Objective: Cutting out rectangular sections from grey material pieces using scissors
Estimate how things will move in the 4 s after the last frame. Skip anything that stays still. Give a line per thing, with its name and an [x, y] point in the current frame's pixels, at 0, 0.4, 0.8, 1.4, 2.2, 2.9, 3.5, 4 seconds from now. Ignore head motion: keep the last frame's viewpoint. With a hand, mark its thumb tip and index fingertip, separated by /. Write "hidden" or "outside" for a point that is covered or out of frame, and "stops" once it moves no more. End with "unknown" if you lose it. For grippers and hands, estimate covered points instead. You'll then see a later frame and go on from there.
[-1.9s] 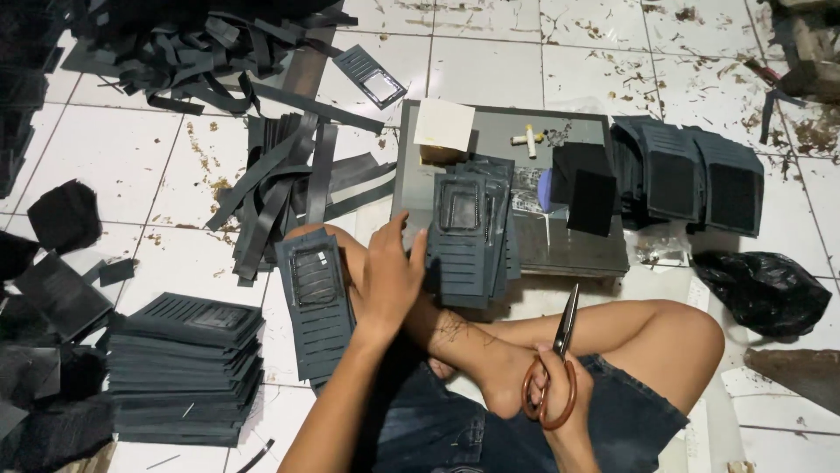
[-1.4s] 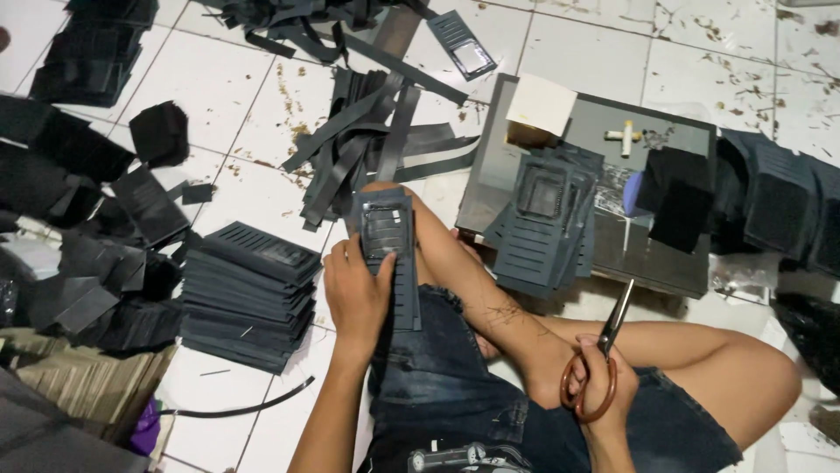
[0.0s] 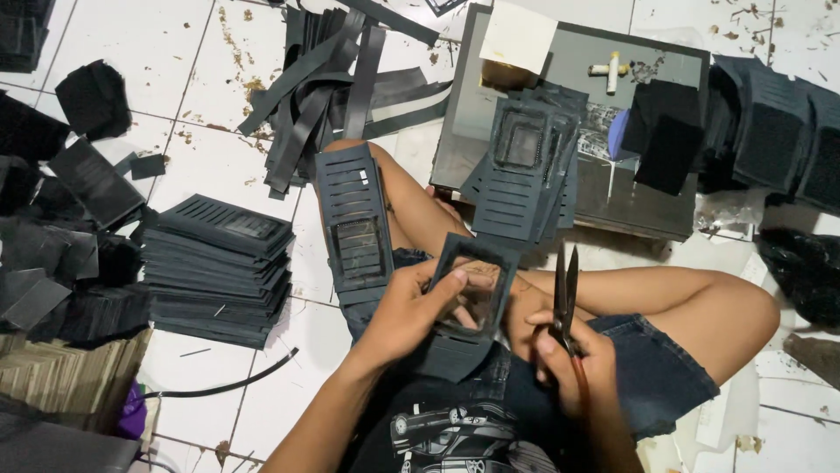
scissors with brown handles: [564, 335] [543, 359] [535, 358] [533, 360] [534, 356] [556, 372] [543, 380] [539, 380]
grey slotted panel with window: [465, 310] [475, 320] [482, 322] [488, 325] [486, 325] [465, 338] [452, 354] [453, 357]
left hand: [463, 278]/[485, 277] [474, 294]/[496, 290] [482, 298]/[502, 290] [487, 298]/[507, 291] [485, 302]/[499, 307] [480, 314]/[495, 304] [469, 332]/[480, 337] [471, 333]/[478, 337]
right hand: [541, 341]/[532, 321] [530, 378]/[517, 368] [518, 379]/[514, 367] [524, 375]/[505, 374] [524, 374]/[510, 371] [551, 393]/[526, 384] [541, 403]/[529, 405] [534, 400]/[525, 405]

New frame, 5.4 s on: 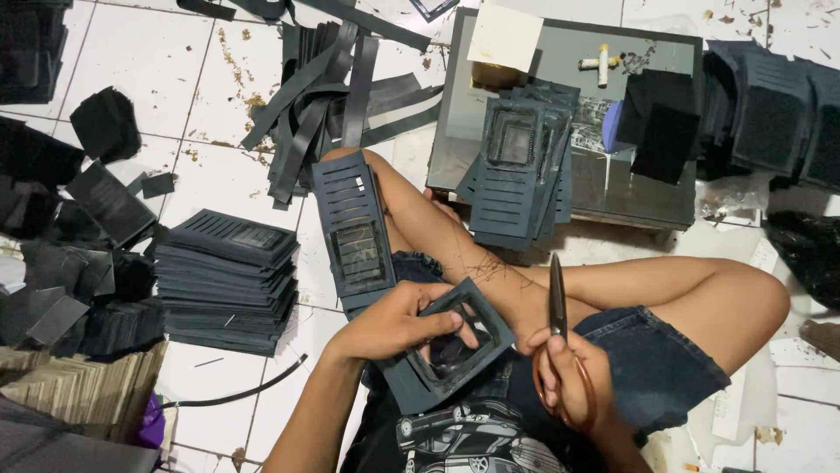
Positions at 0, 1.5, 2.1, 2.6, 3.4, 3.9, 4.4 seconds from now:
scissors with brown handles: [559, 342] [535, 342] [536, 344] [535, 344] [531, 345] [531, 348] [542, 329]
grey slotted panel with window: [444, 348] [442, 328] stops
left hand: [460, 321]/[473, 320] [461, 300]/[480, 299] [460, 308]/[478, 307] [457, 308]/[471, 311] [457, 306]/[470, 312] [454, 309]/[474, 312] [456, 306]/[478, 304]
right hand: [554, 338]/[529, 343] [513, 340]/[531, 330] [518, 338]/[534, 332] [517, 341]/[534, 326] [512, 342]/[528, 333] [508, 349]/[524, 335] [521, 331]/[528, 322]

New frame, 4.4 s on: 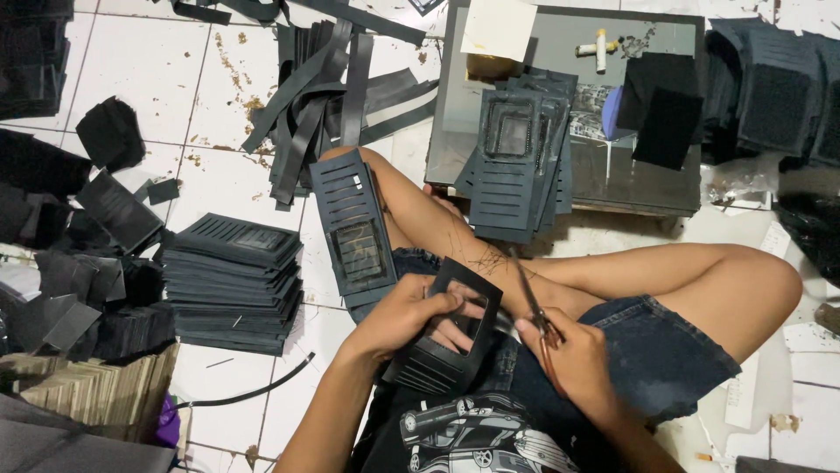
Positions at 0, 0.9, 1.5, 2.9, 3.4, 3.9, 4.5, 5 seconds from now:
scissors with brown handles: [543, 326] [580, 286] [582, 320] [590, 311] [594, 307] [558, 368] [542, 366] [541, 367]
grey slotted panel with window: [444, 331] [513, 320] [517, 168] stops
grey slotted panel with window: [353, 223] [353, 223] [346, 232] [516, 296] [501, 322] [451, 314] [451, 330] [447, 336]
left hand: [454, 305]/[477, 303] [482, 304]/[488, 294] [415, 204]/[398, 186] [474, 303]/[490, 292] [510, 301]/[513, 285] [457, 275]/[458, 267] [461, 282]/[476, 276] [463, 288]/[478, 287]
right hand: [522, 328]/[529, 320] [562, 287]/[555, 314] [572, 310]/[552, 313] [568, 309]/[553, 316] [576, 306]/[552, 300] [557, 387]/[534, 387] [535, 385]/[521, 386] [538, 383]/[521, 394]

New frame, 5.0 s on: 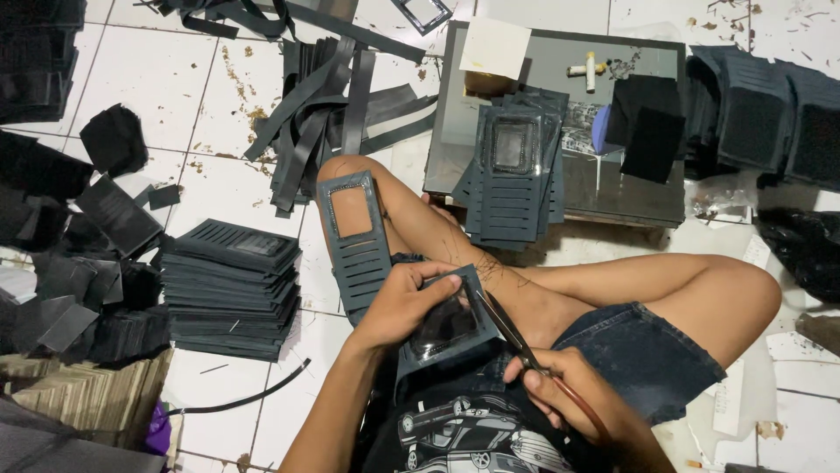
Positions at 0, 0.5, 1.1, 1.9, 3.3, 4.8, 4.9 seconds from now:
scissors with brown handles: [530, 361] [526, 360] [540, 337] [548, 344] [526, 338] stops
grey slotted panel with window: [440, 335] [442, 333] [471, 325] [458, 289] [459, 307] stops
left hand: [455, 284]/[470, 284] [455, 283]/[469, 280] [482, 288]/[482, 264] [448, 273]/[462, 243] [450, 278]/[470, 266] stops
right hand: [527, 376]/[511, 389] [516, 375]/[509, 381] [521, 337]/[521, 360] [536, 357]/[513, 347] [517, 326]/[529, 319] [512, 334]/[521, 326] [514, 333]/[521, 327]

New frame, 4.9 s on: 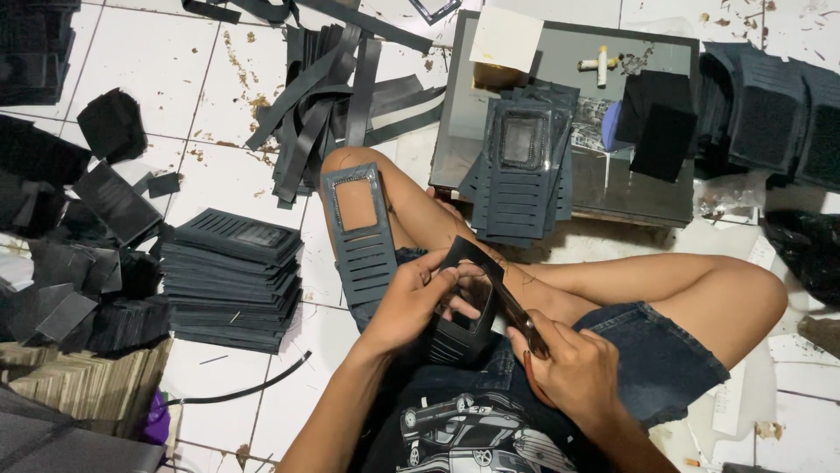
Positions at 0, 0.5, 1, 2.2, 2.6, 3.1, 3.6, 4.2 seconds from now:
scissors with brown handles: [533, 340] [535, 336] [540, 334] [527, 327] [520, 323] [520, 321] [541, 321] [531, 323]
grey slotted panel with window: [465, 304] [466, 303] [448, 319] [458, 319] [458, 319] [433, 324] [429, 331] [451, 306]
left hand: [454, 274]/[475, 264] [459, 274]/[479, 264] [472, 284]/[472, 281] [477, 292]/[473, 263] [456, 270]/[473, 267] [445, 266]/[461, 277] [455, 279]/[468, 291] [466, 269]/[462, 246]
right hand: [520, 329]/[528, 324] [520, 327]/[528, 315] [528, 328]/[535, 314] [527, 323]/[535, 306] [524, 319]/[530, 302] [521, 323]/[526, 301] [537, 322]/[536, 300] [528, 320]/[533, 300]

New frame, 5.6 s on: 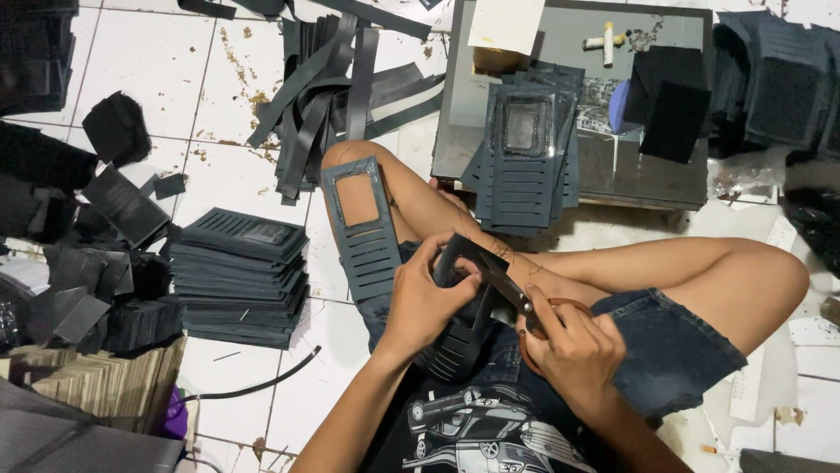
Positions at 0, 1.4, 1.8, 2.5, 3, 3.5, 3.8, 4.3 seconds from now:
scissors with brown handles: [528, 310] [542, 289] [538, 281] [575, 280] [544, 301] [570, 294] [586, 294] [563, 315]
grey slotted panel with window: [462, 310] [475, 309] [478, 311] [442, 304] [488, 306] [515, 295] [480, 241] [540, 267]
left hand: [473, 281]/[465, 244] [499, 283]/[473, 244] [499, 289]/[470, 246] [450, 257]/[435, 238] [468, 245]/[480, 225] [484, 292]/[489, 265] [456, 265]/[453, 247] [529, 328]/[538, 301]
right hand: [532, 308]/[534, 284] [519, 292]/[524, 271] [518, 286]/[515, 271] [554, 277]/[551, 271] [523, 306]/[518, 299] [545, 292]/[544, 311] [569, 288]/[559, 270] [541, 314]/[530, 296]

